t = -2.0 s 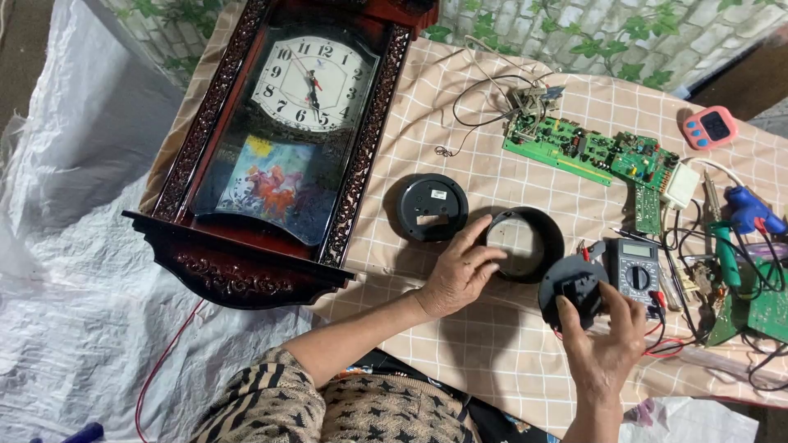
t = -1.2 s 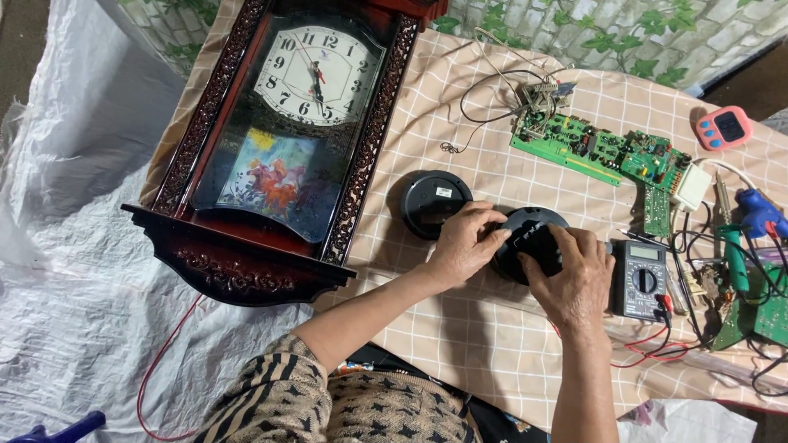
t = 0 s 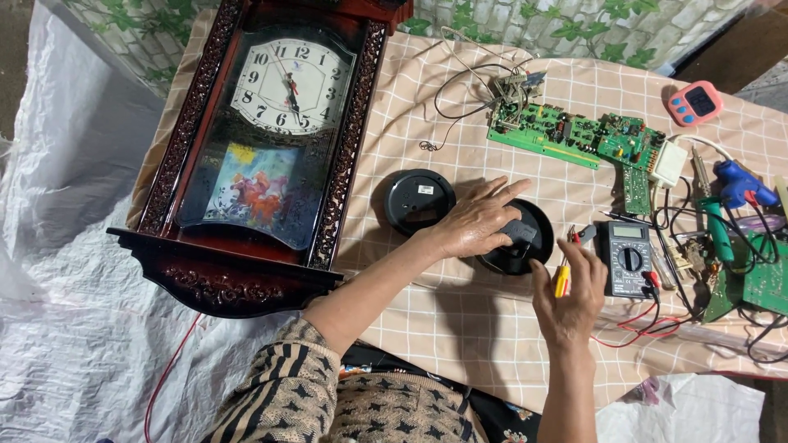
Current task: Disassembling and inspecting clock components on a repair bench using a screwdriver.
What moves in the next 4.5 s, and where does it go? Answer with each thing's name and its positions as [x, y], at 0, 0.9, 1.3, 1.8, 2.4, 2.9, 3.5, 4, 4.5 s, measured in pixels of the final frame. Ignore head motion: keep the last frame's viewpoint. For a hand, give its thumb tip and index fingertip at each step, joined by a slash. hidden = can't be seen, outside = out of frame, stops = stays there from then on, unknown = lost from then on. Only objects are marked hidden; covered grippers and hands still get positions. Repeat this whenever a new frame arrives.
left hand: [504, 243]/[514, 221] [505, 241]/[518, 218] [504, 241]/[516, 219] [502, 246]/[511, 222] [495, 241]/[510, 194] [485, 234]/[508, 204] [488, 235]/[503, 209] [475, 224]/[485, 190] [484, 219]/[493, 207]
right hand: [535, 260]/[561, 239] [515, 281]/[529, 273] [516, 280]/[527, 274] [516, 280]/[527, 275] [516, 280]/[528, 273] [520, 272]/[532, 263] [529, 281]/[541, 270] [529, 278]/[543, 261] [532, 277]/[542, 263]

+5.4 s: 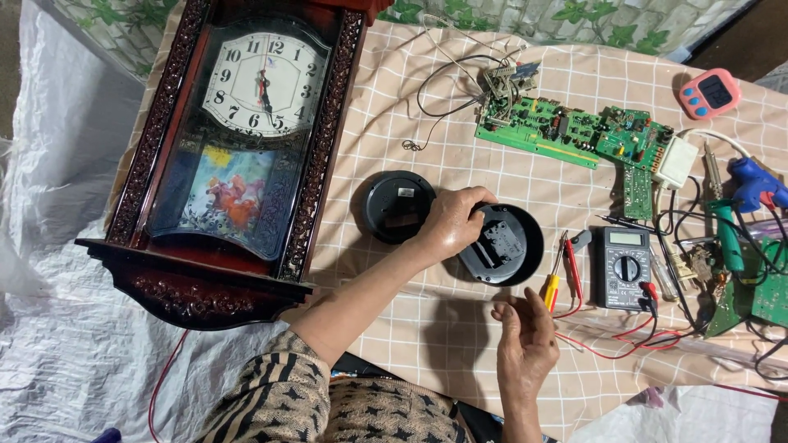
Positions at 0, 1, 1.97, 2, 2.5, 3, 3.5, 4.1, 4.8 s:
black round clock housing: [502, 245] [484, 245] [443, 279] [443, 279] [443, 279] [443, 279] [443, 279] [443, 279] [454, 274]
black round back cover with sticker: [400, 206] [400, 206] [401, 205] [401, 204] [433, 220] [493, 258] [518, 255] [515, 244] [495, 245]
left hand: [479, 213]/[495, 203] [474, 209]/[491, 198] [425, 241]/[381, 185] [424, 240]/[382, 185] [440, 268]/[408, 188] [482, 320]/[482, 232] [467, 242]/[478, 210] [486, 218]/[493, 203] [468, 217]/[469, 211]
right hand: [510, 309]/[529, 289] [490, 303]/[498, 281] [485, 316]/[491, 295] [484, 316]/[490, 295] [493, 313]/[498, 297] [525, 284]/[544, 262] [539, 285]/[563, 275] [540, 283]/[562, 267] [520, 278]/[541, 257]

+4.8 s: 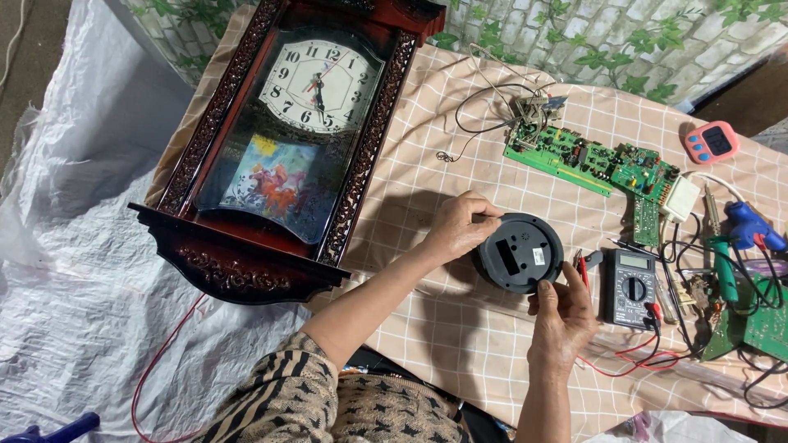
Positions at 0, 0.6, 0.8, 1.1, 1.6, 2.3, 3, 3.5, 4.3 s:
left hand: [501, 223]/[501, 217] [495, 220]/[499, 218] [492, 223]/[498, 221] [493, 225]/[497, 223] [497, 223]/[500, 220] [506, 223]/[511, 217] [509, 228]/[519, 214] [499, 229]/[501, 220] [500, 227]/[509, 212]

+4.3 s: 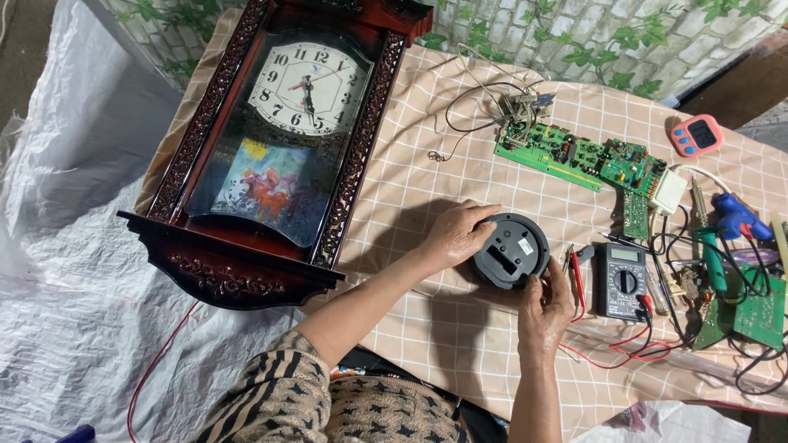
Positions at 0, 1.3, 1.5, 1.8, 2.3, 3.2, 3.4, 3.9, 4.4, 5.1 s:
black round clock housing: [510, 252] [510, 254] [511, 253] [519, 253] [512, 253] [481, 250] [474, 251] [462, 251] [460, 254] [445, 253]
left hand: [493, 225]/[502, 209] [501, 228]/[507, 204] [505, 224]/[506, 199] [508, 243]/[483, 204] [518, 240]/[500, 232] [477, 221]/[524, 222] [473, 217]/[520, 217] [413, 228]/[452, 226] [400, 237]/[436, 234] [392, 238]/[424, 235]
right hand: [536, 274]/[556, 257] [525, 266]/[540, 252] [526, 267]/[531, 261] [535, 265]/[541, 266] [526, 263]/[535, 258] [461, 307]/[494, 285] [456, 312]/[484, 295] [448, 320]/[472, 302] [449, 318]/[469, 303] [442, 328]/[454, 305]

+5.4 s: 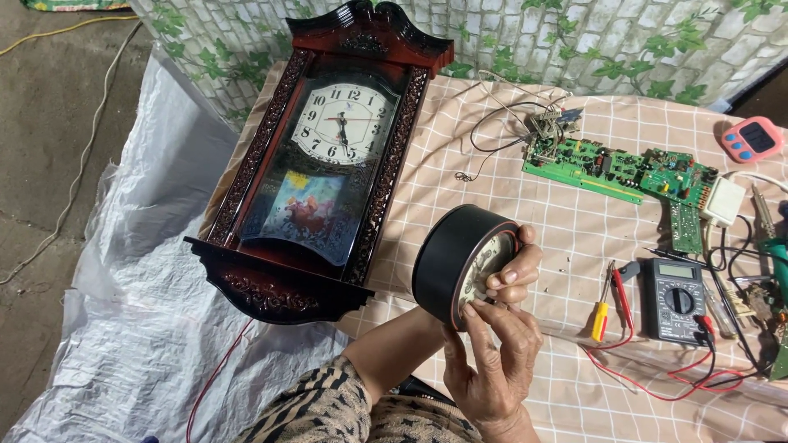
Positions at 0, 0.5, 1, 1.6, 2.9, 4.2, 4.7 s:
black round clock housing: [464, 266] [475, 265] [519, 251] [513, 260] [517, 264] [499, 245] [499, 242]
black round back cover with sticker: hidden hidden [513, 251] [514, 259] [520, 260] [501, 240] [501, 238]
left hand: [458, 242]/[491, 238] [478, 237]/[510, 234] [505, 231]/[510, 224] [505, 243]/[488, 233] [509, 228]/[514, 219] [487, 208]/[500, 202] [483, 209]/[496, 200]
right hand: [449, 331]/[468, 310] [454, 332]/[486, 304] [539, 293]/[582, 261] [541, 273]/[552, 259] [501, 289]/[559, 261] [484, 268]/[534, 241] [594, 319]/[609, 312]

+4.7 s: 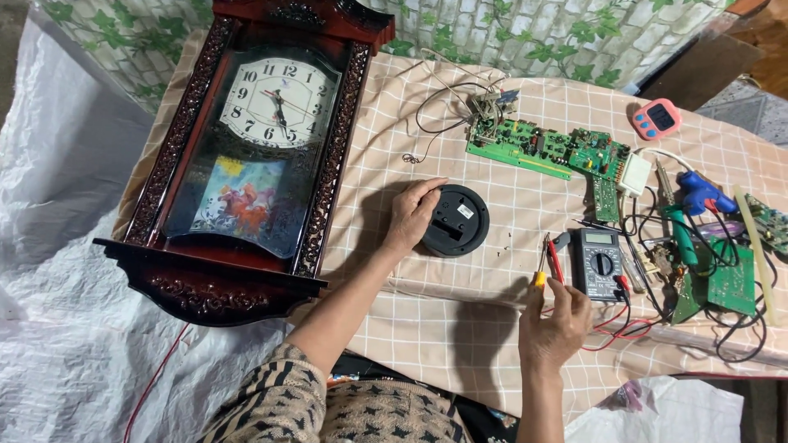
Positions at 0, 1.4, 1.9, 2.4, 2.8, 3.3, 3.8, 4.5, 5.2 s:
yellow-handled screwdriver: [540, 276] [539, 250] stops
metal tweezers: [633, 269] [633, 269] [636, 266] [638, 259] [639, 254] [637, 266] [651, 284] [524, 255] [526, 253]
right hand: [538, 288]/[551, 281] [541, 270]/[549, 262] [649, 293]/[649, 285] [636, 283]/[642, 274] [635, 279]/[640, 267] [664, 275]/[663, 278] [677, 293]/[682, 290] [549, 267]/[556, 266] [550, 268]/[557, 266]

